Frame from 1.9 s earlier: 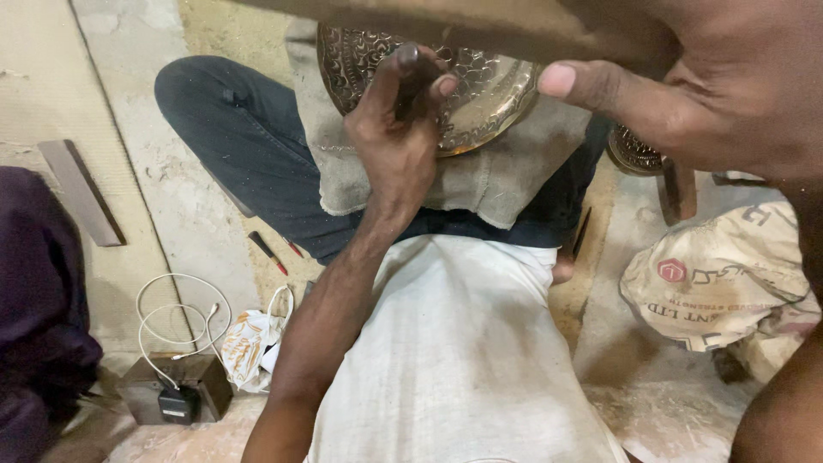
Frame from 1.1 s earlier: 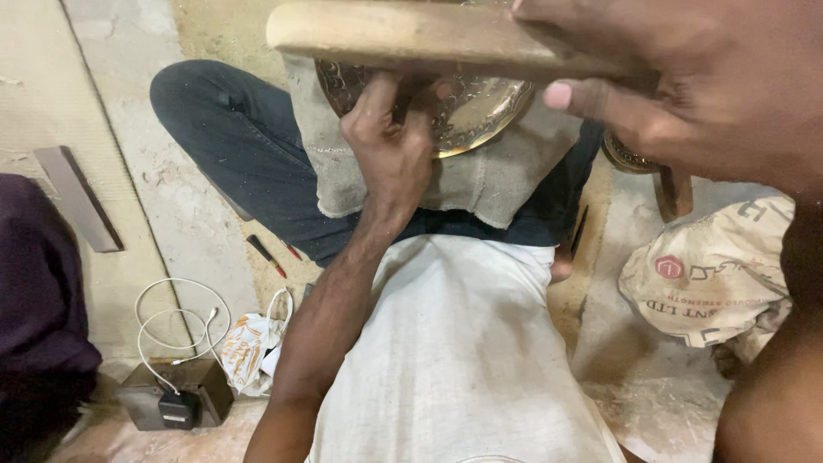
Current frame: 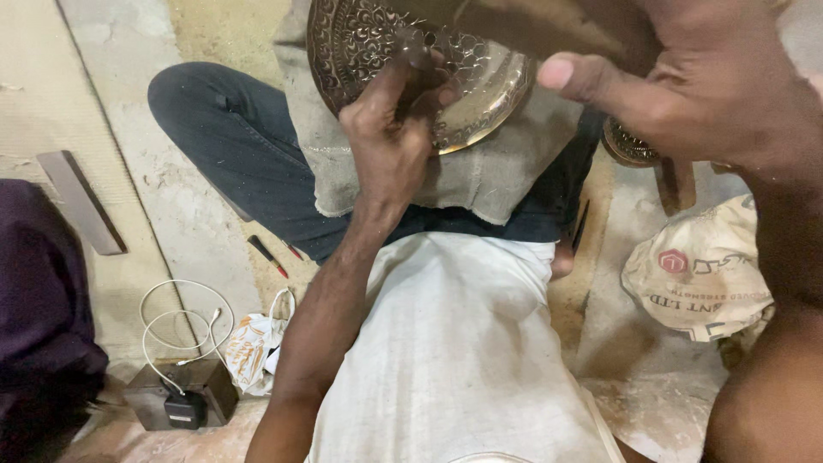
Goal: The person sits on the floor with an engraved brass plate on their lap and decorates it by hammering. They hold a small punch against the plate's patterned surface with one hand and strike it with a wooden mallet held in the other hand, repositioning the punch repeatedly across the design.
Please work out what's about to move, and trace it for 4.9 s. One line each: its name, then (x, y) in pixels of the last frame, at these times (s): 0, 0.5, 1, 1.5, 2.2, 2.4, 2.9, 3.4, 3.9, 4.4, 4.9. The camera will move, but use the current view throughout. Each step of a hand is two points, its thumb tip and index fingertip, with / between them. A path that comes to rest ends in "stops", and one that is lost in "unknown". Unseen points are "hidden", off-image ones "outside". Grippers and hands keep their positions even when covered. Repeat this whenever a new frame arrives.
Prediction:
wooden mallet: (540, 19) (457, 26) (460, 40) (467, 42) (524, 47) (495, 64) (590, 72) (584, 74) (539, 42) (576, 47) (606, 52)
small metal punch: (411, 54) (410, 88) hidden hidden hidden hidden (484, 78) (458, 68) stops
left hand: (425, 90)/(436, 62) (422, 87)/(435, 69) (427, 94)/(438, 67) (433, 91)/(442, 70) (451, 98)/(457, 73) (447, 92)/(463, 66) (464, 105)/(490, 66) (456, 96)/(470, 55) (458, 98)/(461, 45) (454, 96)/(462, 57) (454, 95)/(459, 60)
right hand: (552, 90)/(553, 11) (563, 90)/outside (563, 94)/outside (561, 108)/(567, 24) (588, 133)/(620, 51) (575, 150)/(607, 79) (579, 150)/(637, 87) (587, 158)/(635, 96) (579, 127)/(604, 42) (588, 120)/(625, 43) (588, 124)/(624, 46)

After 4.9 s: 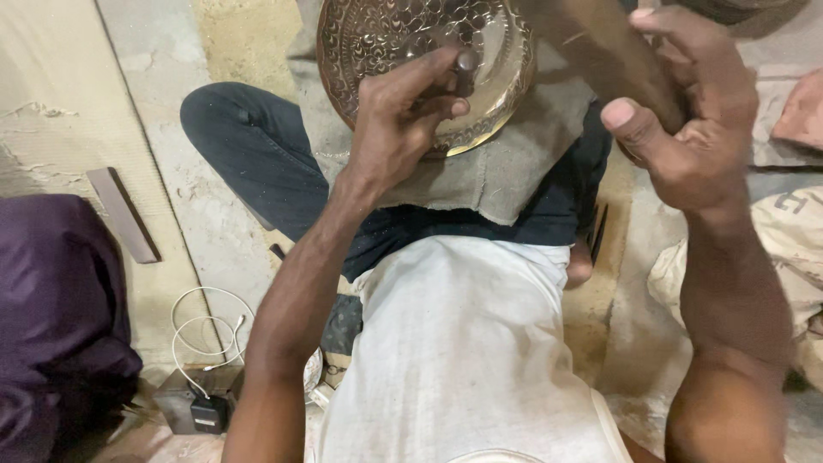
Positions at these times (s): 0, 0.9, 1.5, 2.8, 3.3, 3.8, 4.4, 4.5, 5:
wooden mallet: (604, 49) (602, 50) (604, 50) (588, 50) (516, 48) (530, 54) (646, 14) (644, 9) (590, 9)
small metal punch: (464, 71) (474, 71) (479, 66) (476, 65) (464, 78) (460, 73) (455, 60) (458, 62) (453, 56)
left hand: (460, 101)/(462, 66) (454, 102)/(472, 60) (466, 95)/(477, 50) (468, 94)/(472, 49) (466, 93)/(473, 61) (456, 88)/(464, 54) (445, 83)/(463, 44) (450, 88)/(459, 48) (455, 77)/(458, 35)
right hand: (591, 121)/(623, 42) (581, 138)/(611, 62) (587, 128)/(648, 37) (579, 125)/(630, 32) (586, 134)/(635, 44) (583, 152)/(635, 58) (624, 51)/(649, 18) (614, 35)/outside unknown

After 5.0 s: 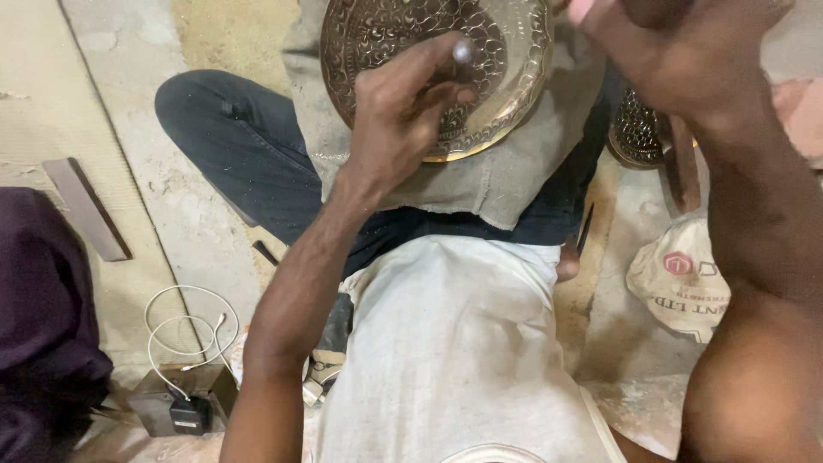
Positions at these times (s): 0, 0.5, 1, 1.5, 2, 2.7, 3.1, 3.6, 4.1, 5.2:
wooden mallet: (599, 19) (549, 16) (493, 30) (608, 20) (534, 22) (481, 22) (476, 14) (469, 4) (565, 13) outside
small metal punch: (462, 59) (465, 58) (468, 59) (471, 60) (432, 59) (438, 64) (442, 58) (448, 49) (448, 49) (389, 68)
left hand: (461, 80)/(468, 38) (454, 82)/(467, 48) (456, 81)/(467, 58) (457, 83)/(470, 53) (449, 81)/(444, 51) (453, 73)/(449, 58) (447, 71)/(452, 42) (449, 67)/(455, 50) (450, 70)/(453, 35) (417, 84)/(411, 45)

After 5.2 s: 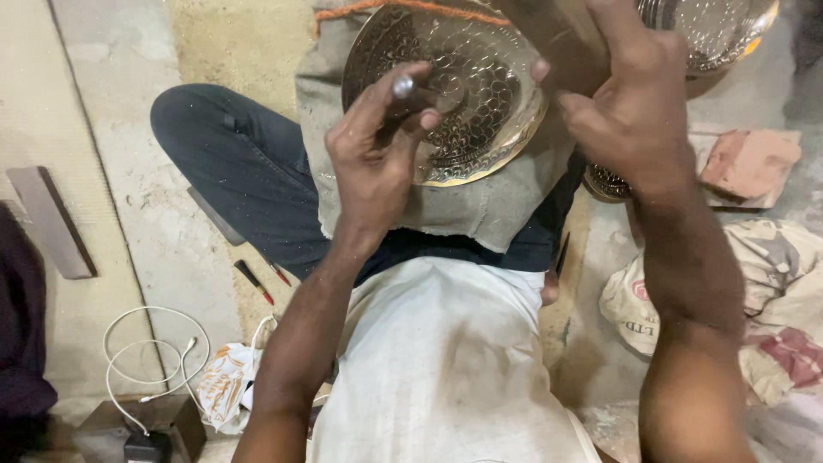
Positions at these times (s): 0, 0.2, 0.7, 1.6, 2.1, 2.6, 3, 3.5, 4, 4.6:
wooden mallet: (559, 36) (542, 45) (570, 64) (575, 39) (481, 33) (482, 85) (490, 38) (494, 62) outside (464, 67)
small metal punch: (403, 96) (383, 73) (433, 109) (441, 109) (438, 104) (438, 121) (444, 99) (433, 104) (426, 101) (419, 107)
left hand: (426, 113)/(427, 77) (396, 85)/(394, 36) (431, 127)/(443, 91) (430, 137)/(440, 107) (434, 130)/(441, 98) (431, 132)/(445, 99) (432, 128)/(447, 85) (429, 133)/(437, 92) (422, 129)/(425, 90) (422, 121)/(426, 94)
right hand: (566, 74)/(562, 3) (540, 103)/(551, 65) (557, 152)/(613, 51) (564, 144)/(598, 42) (551, 147)/(567, 59) (555, 157)/(569, 77) (558, 152)/(580, 69) (560, 149)/(587, 65) (571, 116)/(599, 11) (539, 133)/(547, 43)

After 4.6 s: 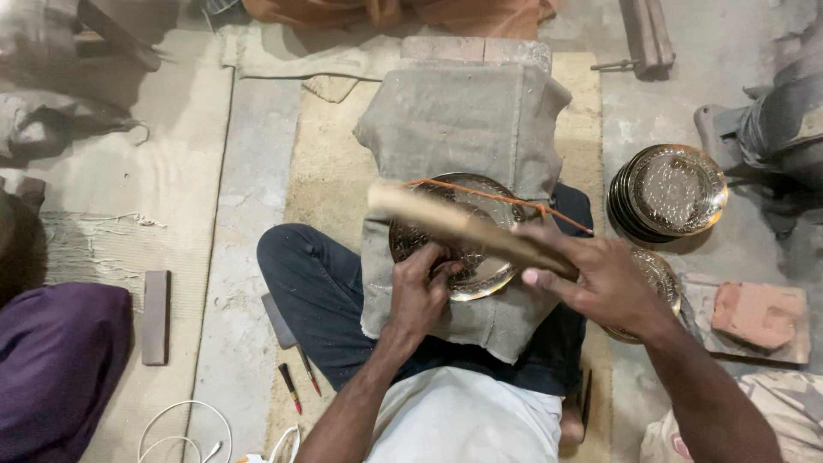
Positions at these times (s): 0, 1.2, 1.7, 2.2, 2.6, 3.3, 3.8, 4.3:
wooden mallet: (473, 231) (479, 244) (470, 223) (464, 218) (465, 227) (533, 186) (498, 209) (494, 207)
small metal punch: (446, 255) (445, 261) (435, 251) (436, 250) (436, 252) (468, 247) stops
right hand: (527, 275)/(527, 220) (534, 288)/(528, 237) (522, 266)/(514, 210) (520, 271)/(512, 220) (518, 274)/(510, 226) (550, 280)/(570, 227) (535, 272)/(544, 218) (539, 285)/(545, 234)

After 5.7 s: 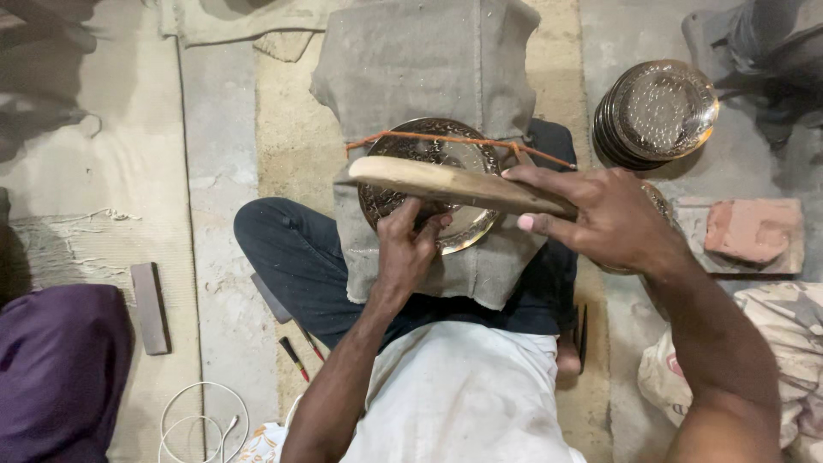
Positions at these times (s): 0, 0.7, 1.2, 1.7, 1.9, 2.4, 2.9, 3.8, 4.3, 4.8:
wooden mallet: (463, 188) (461, 173) (459, 149) (470, 121) (461, 163) (497, 103) (450, 143) (436, 171) (440, 164) (440, 153)
small metal punch: (431, 210) (438, 198) (439, 197) (434, 198) (429, 199) (385, 173) (418, 205) (424, 206) stops
left hand: (440, 216)/(439, 196) (437, 220)/(441, 195) (438, 219)/(444, 198) (435, 216)/(437, 194) (431, 209)/(435, 191) (397, 184)/(394, 158) (421, 221)/(425, 198) (425, 224)/(427, 206) stops
right hand: (518, 216)/(512, 157) (519, 221)/(517, 163) (522, 225)/(518, 171) (527, 210)/(526, 152) (523, 211)/(524, 152) (496, 194)/(519, 169) (501, 211)/(511, 155) (498, 212)/(501, 163) (505, 211)/(507, 165) (506, 216)/(510, 171)

